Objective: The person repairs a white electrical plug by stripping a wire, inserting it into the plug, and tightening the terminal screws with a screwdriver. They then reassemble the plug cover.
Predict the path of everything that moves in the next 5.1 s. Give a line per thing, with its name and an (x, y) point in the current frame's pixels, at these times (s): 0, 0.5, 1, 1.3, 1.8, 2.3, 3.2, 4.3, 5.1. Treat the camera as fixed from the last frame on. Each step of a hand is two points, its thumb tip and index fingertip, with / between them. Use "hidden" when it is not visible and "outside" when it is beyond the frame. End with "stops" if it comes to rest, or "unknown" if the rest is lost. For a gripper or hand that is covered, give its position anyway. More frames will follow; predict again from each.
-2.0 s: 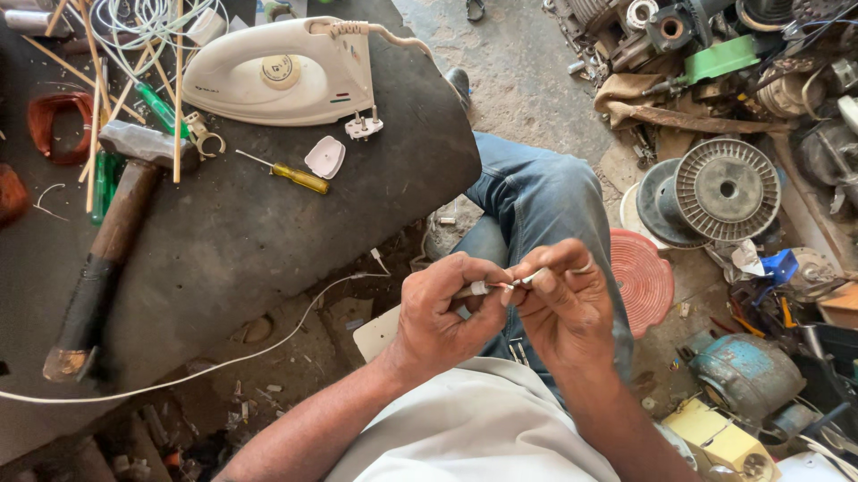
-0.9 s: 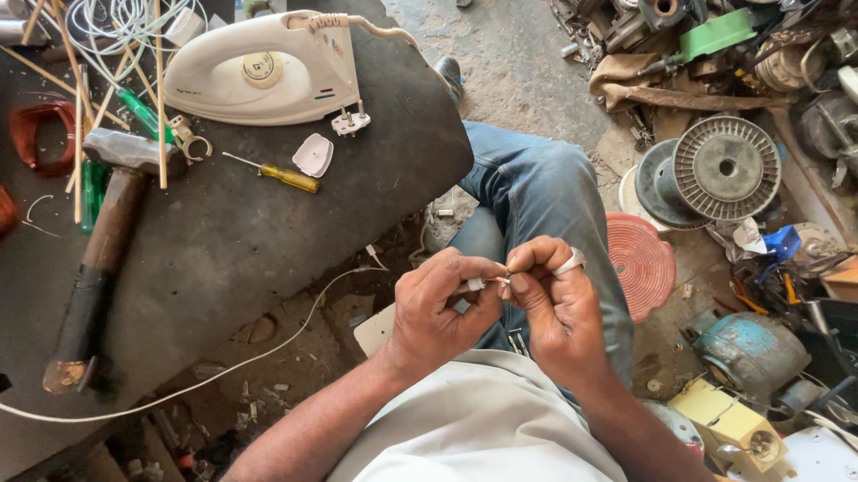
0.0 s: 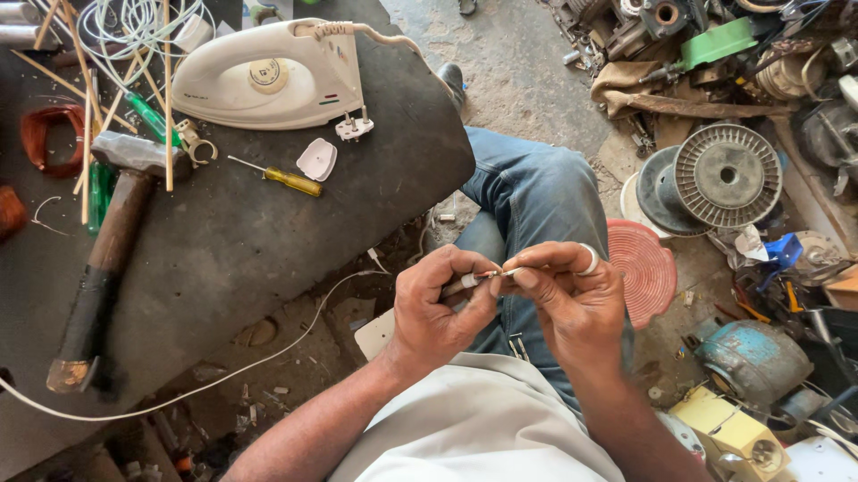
white braided iron power cord: (469, 280) (472, 282) (472, 284) (470, 284) (474, 286) (478, 279) (491, 279) (494, 277) (502, 281)
left hand: (497, 280)/(488, 275) (497, 283)/(490, 277) (494, 285)/(489, 278) (494, 285)/(486, 278) (495, 286)/(491, 281) (469, 286)/(473, 269) (475, 285)/(476, 278) (487, 284)/(479, 275) (491, 286)/(486, 277)
right hand: (525, 275)/(527, 262) (525, 278)/(525, 265) (522, 281)/(522, 268) stops

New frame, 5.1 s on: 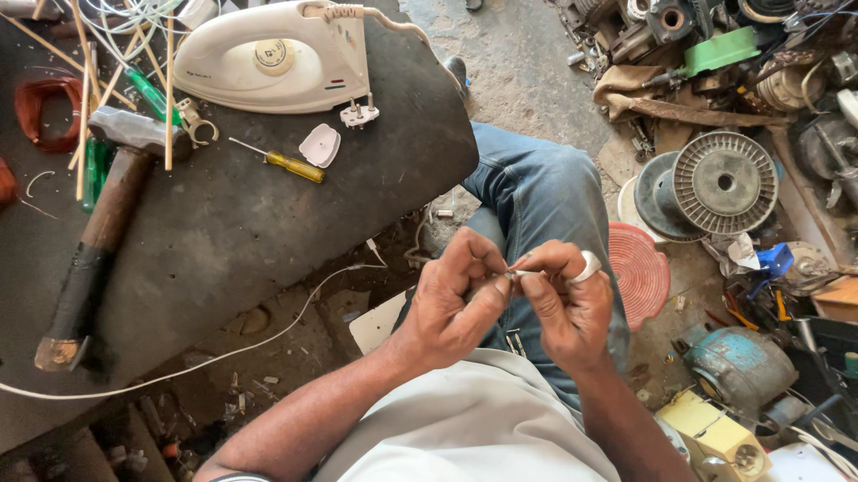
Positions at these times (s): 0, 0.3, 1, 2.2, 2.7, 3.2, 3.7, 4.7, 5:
left hand: (499, 281)/(494, 272) (500, 288)/(496, 279) (503, 285)/(498, 270) (510, 283)/(506, 263) (514, 286)/(507, 279) (513, 294)/(507, 287) (509, 288)/(504, 285) (507, 284)/(500, 280) (503, 282)/(497, 278)
right hand: (531, 274)/(527, 269) (524, 270)/(527, 277) (523, 283)/(530, 269) (539, 288)/(539, 275) (537, 279)/(542, 276) (531, 286)/(538, 287) (537, 292)/(544, 286) (530, 296)/(541, 289) (522, 296)/(529, 279)

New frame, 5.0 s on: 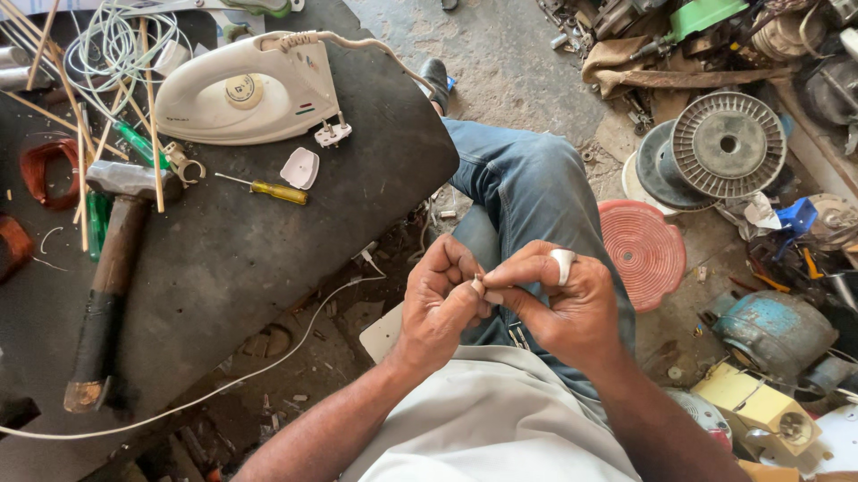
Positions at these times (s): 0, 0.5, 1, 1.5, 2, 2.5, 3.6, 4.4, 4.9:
white braided iron power cord: (479, 280) (480, 280) (473, 277) (452, 290) (447, 294) (449, 296) (456, 301) (454, 302) (465, 305)
left hand: (476, 282)/(469, 280) (475, 283)/(470, 278) (469, 280)/(467, 263) (471, 296)/(468, 290) (463, 295)/(464, 300) (468, 299)/(464, 302) (468, 306)/(470, 303) (478, 309)/(476, 297) (480, 306)/(479, 302)
right hand: (495, 294)/(496, 277) (497, 292)/(500, 285) (491, 289)/(493, 270) (502, 292)/(550, 258) (494, 293)/(526, 274) (495, 291)/(524, 256) (499, 295)/(518, 266) (491, 296)/(527, 275) (501, 288)/(528, 275)

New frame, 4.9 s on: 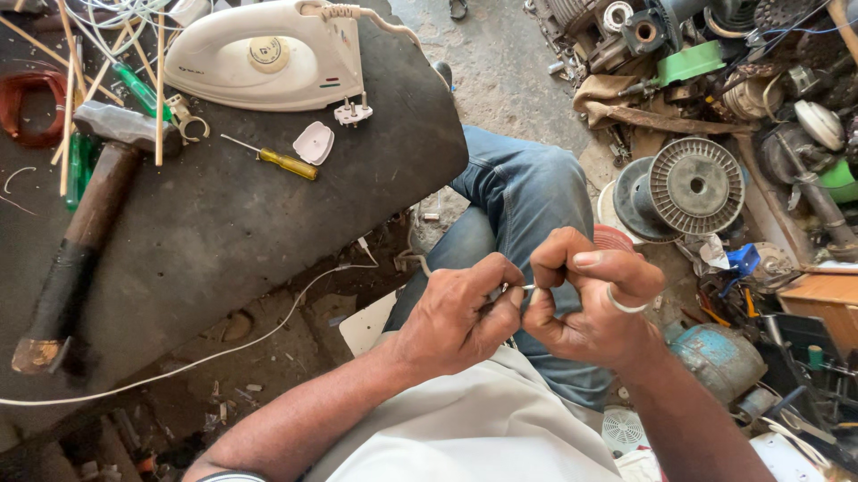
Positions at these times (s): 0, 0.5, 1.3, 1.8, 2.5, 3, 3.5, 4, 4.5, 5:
white braided iron power cord: (500, 291) (496, 288) (522, 276) (524, 281) (524, 286) (526, 284) (529, 287) (535, 295) (467, 264) (422, 250)
left hand: (512, 294)/(512, 290) (508, 297)/(510, 288) (514, 286)/(499, 275) (518, 288)/(507, 280) (515, 293)/(506, 287) (516, 289)/(511, 282) (521, 290)/(519, 281) (534, 307)/(545, 284) (485, 272)/(488, 266) (411, 244)/(419, 251)
right hand: (533, 279)/(583, 263) (528, 280)/(575, 260) (544, 287)/(550, 263) (539, 276)/(544, 274) (536, 293)/(542, 285) (539, 290)/(552, 273) (575, 286)/(606, 254) (577, 305)/(620, 277) (550, 259)/(579, 218) (534, 201)/(532, 180)

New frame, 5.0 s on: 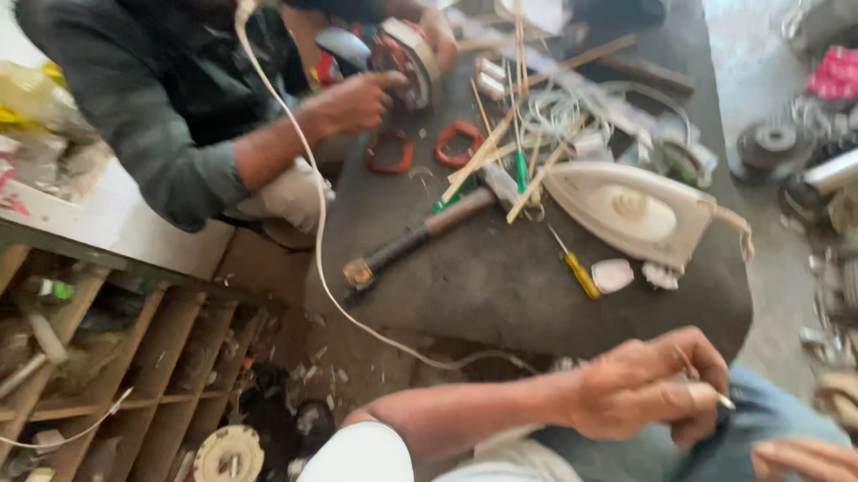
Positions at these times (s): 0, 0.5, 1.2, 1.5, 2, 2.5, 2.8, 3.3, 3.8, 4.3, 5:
white braided iron power cord: (704, 392) (681, 405) (705, 481) (647, 448) (636, 455) (647, 461) (659, 433) (677, 419) (675, 438) (662, 434) (653, 434)
left hand: (703, 382)/(694, 390) outside outside outside outside outside outside (675, 422)/(672, 426) (690, 452)/(685, 448) (667, 442)/(659, 440) (652, 433)/(647, 441)
right hand: (751, 436)/(765, 417) (747, 448)/(765, 443) (741, 448)/(758, 442) (737, 450)/(754, 446) (733, 450)/(749, 445) (736, 455)/(751, 451) (738, 455)/(753, 452) (725, 462)/(744, 451) (702, 457)/(718, 451) (682, 459)/(697, 453) (674, 461)/(681, 440)

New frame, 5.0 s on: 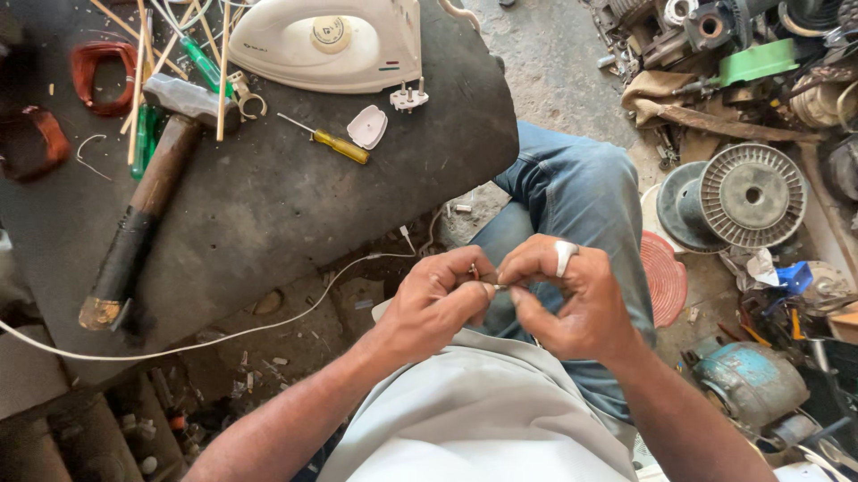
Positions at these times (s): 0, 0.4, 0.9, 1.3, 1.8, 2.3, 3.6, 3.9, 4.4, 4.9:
white braided iron power cord: (488, 285) (490, 281) (485, 276) (462, 264) (402, 212) (363, 172) (407, 148) (404, 146) stops
white three-pin plug body: (408, 98) (408, 98) (408, 98) (408, 98) (408, 98) (417, 93) (423, 123) (419, 123) stops
left hand: (486, 286)/(487, 294) (488, 285)/(488, 293) (487, 287)/(488, 287) (474, 277)/(474, 275) (402, 215)/(405, 212) (372, 168)/(372, 169) (419, 142)/(408, 133) (414, 142)/(403, 133) stops
right hand: (515, 296)/(508, 277) (520, 280)/(511, 280) (502, 274)/(507, 272) (491, 271)/(492, 260) (424, 202)/(421, 182) (435, 104)/(421, 78) (433, 107)/(430, 103) (430, 107)/(428, 102) (427, 106)/(426, 103) (422, 106)/(422, 101)

